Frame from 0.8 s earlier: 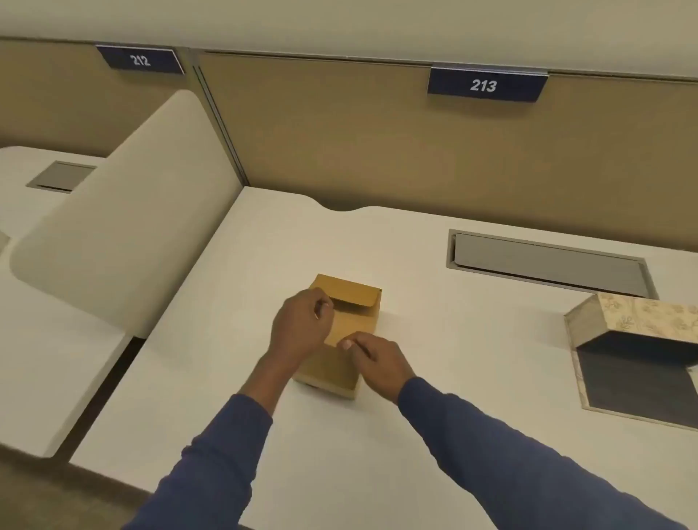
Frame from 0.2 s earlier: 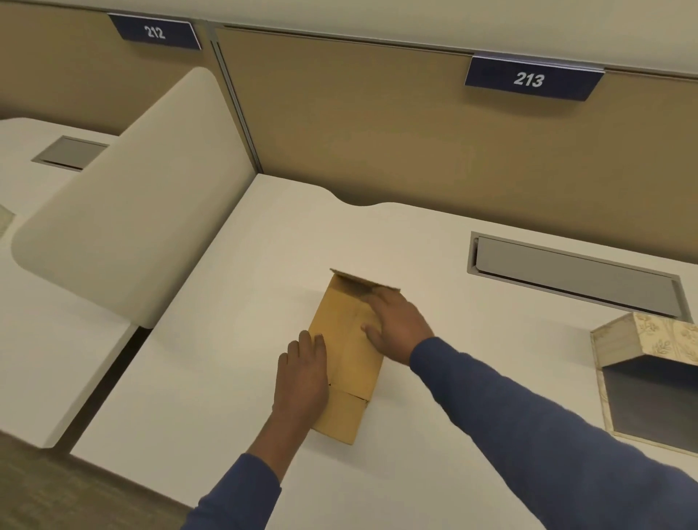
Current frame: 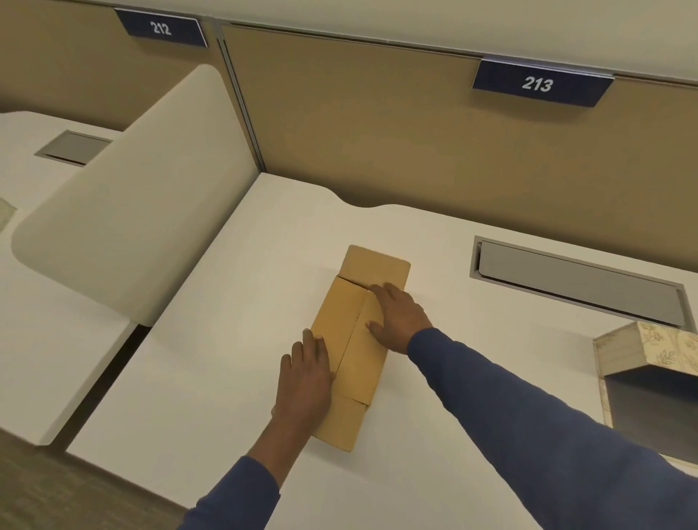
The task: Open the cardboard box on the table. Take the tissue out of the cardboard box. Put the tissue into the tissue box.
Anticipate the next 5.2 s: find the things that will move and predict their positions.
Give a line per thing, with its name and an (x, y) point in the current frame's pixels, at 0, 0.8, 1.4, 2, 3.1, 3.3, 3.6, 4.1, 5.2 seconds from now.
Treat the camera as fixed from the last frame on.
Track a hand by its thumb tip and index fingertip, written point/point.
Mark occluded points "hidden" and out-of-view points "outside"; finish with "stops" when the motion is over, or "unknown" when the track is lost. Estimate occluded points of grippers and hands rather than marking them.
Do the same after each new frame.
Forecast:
brown cardboard box: (353, 345) (344, 340) (352, 343) (353, 341) (353, 343) (350, 342) (352, 342) (325, 334) (325, 334)
stack of white tissues: hidden (348, 357) (348, 357) (376, 340) (378, 340) (380, 342) (410, 346) hidden outside
left hand: (323, 391)/(312, 356) (285, 338)/(296, 334) (318, 366)/(299, 313) (369, 362)/(338, 320) (381, 360)/(344, 347) (382, 356)/(361, 351) (371, 329)/(361, 331) (500, 390)/(470, 355) (610, 478)/(602, 414)
right hand: (367, 323)/(373, 287) (335, 344)/(336, 328) (386, 377)/(389, 339) (382, 391)/(382, 340) (381, 390)/(388, 325) (381, 392)/(392, 319) (399, 353)/(421, 310) (583, 314)/(534, 325) outside/(697, 449)

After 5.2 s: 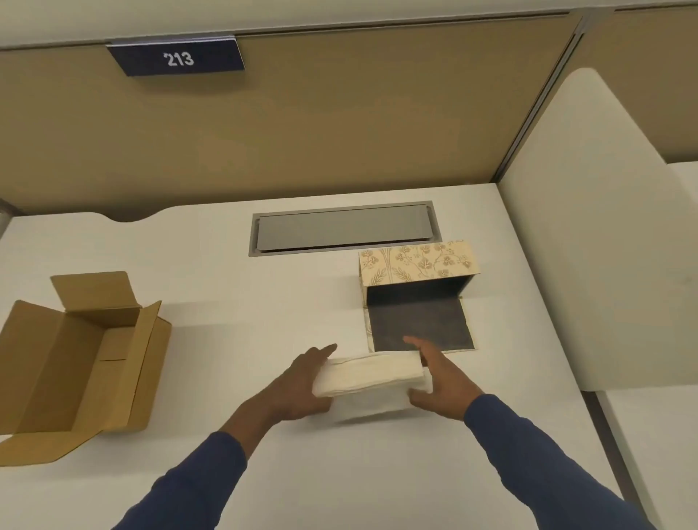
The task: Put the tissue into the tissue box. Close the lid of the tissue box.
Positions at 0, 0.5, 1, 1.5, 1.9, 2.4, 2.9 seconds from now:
stack of white tissues: (371, 377) (372, 392) (404, 346) (422, 318) (419, 317) (422, 316) (420, 325)
left hand: (330, 401)/(335, 346) (333, 418)/(339, 371) (368, 347)/(357, 334) (388, 309)/(378, 315) (386, 309)/(372, 311) (374, 260)/(356, 243) (372, 293)/(372, 274)
right hand: (404, 396)/(403, 345) (412, 414)/(398, 366) (442, 343)/(443, 326) (455, 306)/(459, 311) (456, 306)/(459, 306) (415, 348)/(421, 326) (426, 339)/(434, 318)

